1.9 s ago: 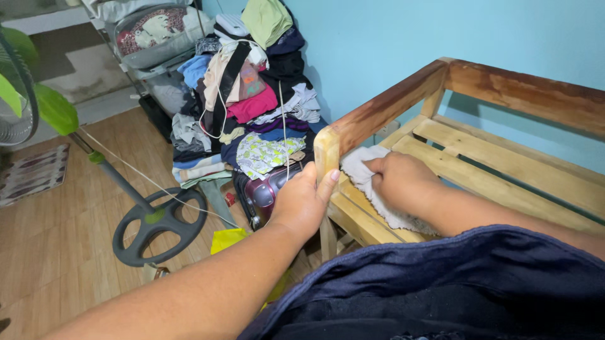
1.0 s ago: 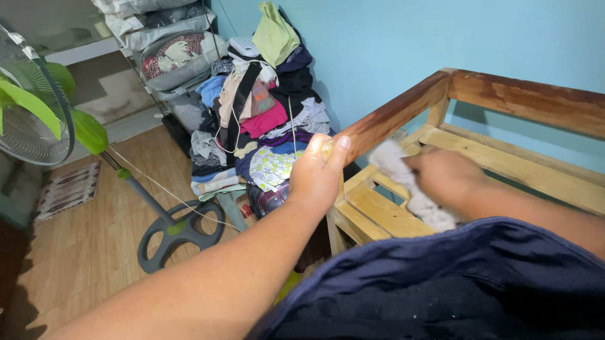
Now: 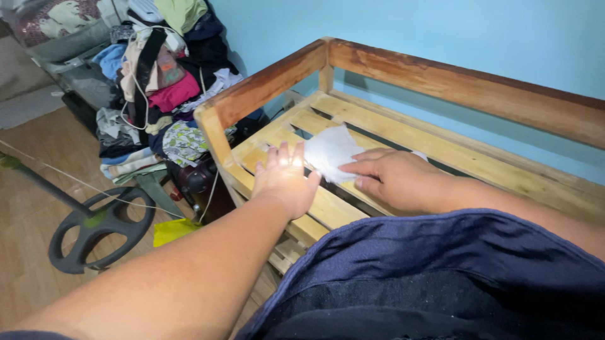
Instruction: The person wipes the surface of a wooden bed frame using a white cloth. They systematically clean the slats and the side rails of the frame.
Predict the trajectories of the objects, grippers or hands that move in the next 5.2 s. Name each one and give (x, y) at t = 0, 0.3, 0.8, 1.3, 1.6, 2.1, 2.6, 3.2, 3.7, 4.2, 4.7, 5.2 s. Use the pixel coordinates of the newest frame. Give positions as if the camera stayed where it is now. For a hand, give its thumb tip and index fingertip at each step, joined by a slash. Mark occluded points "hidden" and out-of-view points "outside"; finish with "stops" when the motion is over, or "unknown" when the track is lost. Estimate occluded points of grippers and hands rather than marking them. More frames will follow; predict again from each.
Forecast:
white cloth: (336, 154) (419, 199) (458, 188) (316, 151) (395, 189) (500, 166) (403, 147) (326, 110) (405, 143) (467, 173) (310, 127) (308, 123)
left hand: (318, 172)/(299, 141) (320, 176)/(301, 147) (322, 179)/(296, 149) (316, 176)/(294, 152) (308, 173)/(291, 147) (309, 177)/(291, 150) (311, 185)/(292, 156) (314, 185)/(296, 156) (314, 185)/(294, 156) (314, 178)/(294, 151) (319, 177)/(300, 147) (320, 171)/(301, 144)
right hand: (360, 184)/(346, 170) (427, 229)/(428, 210) (372, 196)/(358, 176) (316, 160)/(310, 131) (410, 211)/(402, 194) (507, 161)/(499, 153) (408, 155)/(404, 142) (324, 117)/(323, 103) (413, 162)/(406, 149) (470, 186)/(470, 178) (314, 132)/(311, 125) (314, 139)/(307, 131)

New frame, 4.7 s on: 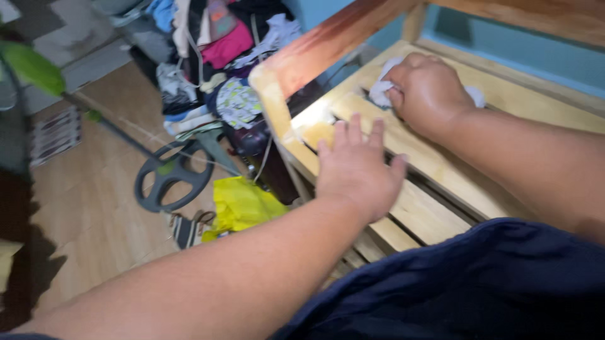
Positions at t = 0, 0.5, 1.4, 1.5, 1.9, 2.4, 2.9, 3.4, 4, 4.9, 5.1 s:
white cloth: (388, 87) (385, 82) (481, 174) (478, 180) (414, 138) (379, 97) (419, 165) (506, 187) (395, 122) (557, 210) (555, 120)
left hand: (404, 158)/(376, 116) (405, 150)/(377, 112) (401, 153)/(376, 117) (396, 155)/(373, 119) (376, 158)/(367, 118) (368, 143)/(347, 102) (380, 143)/(359, 105) (397, 158)/(370, 122) (387, 157)/(362, 118) (380, 155)/(365, 123) (381, 156)/(366, 124)
right hand: (393, 93)/(389, 84) (393, 103)/(383, 93) (519, 208)/(495, 164) (471, 234)/(448, 187) (398, 176)/(375, 145) (352, 146)/(334, 123) (433, 197)/(405, 177) (498, 217)/(489, 152) (384, 140)/(369, 101) (580, 235)/(541, 197) (568, 129)/(539, 114)

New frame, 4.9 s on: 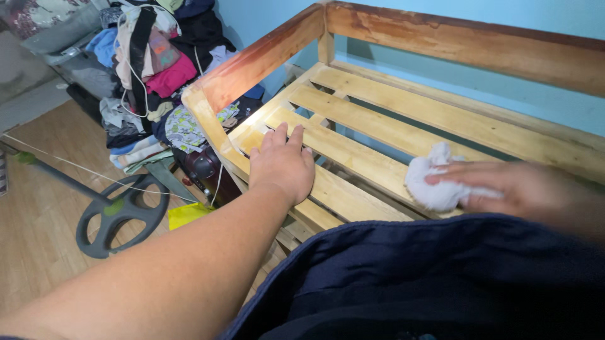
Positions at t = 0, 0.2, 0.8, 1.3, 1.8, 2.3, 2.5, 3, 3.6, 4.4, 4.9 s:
white cloth: (437, 181) (422, 113) (298, 107) (313, 108) (409, 173) (339, 161) (326, 144) (334, 128) (316, 177) (482, 158) outside
left hand: (307, 151)/(296, 126) (308, 151)/(296, 126) (301, 149)/(286, 115) (303, 153)/(289, 111) (304, 152)/(295, 118) (296, 153)/(291, 123) (296, 148)/(283, 115) (294, 137)/(272, 105) (296, 140)/(276, 110) (424, 184)/(393, 138) (448, 180)/(421, 132)
right hand: (452, 197)/(426, 173) (428, 118)/(415, 110) (291, 137)/(280, 110) (306, 136)/(299, 122) (420, 179)/(404, 153) (331, 202)/(319, 167) (312, 175)/(303, 147) (275, 148)/(270, 122) (338, 194)/(317, 181) (517, 181)/(484, 161) outside

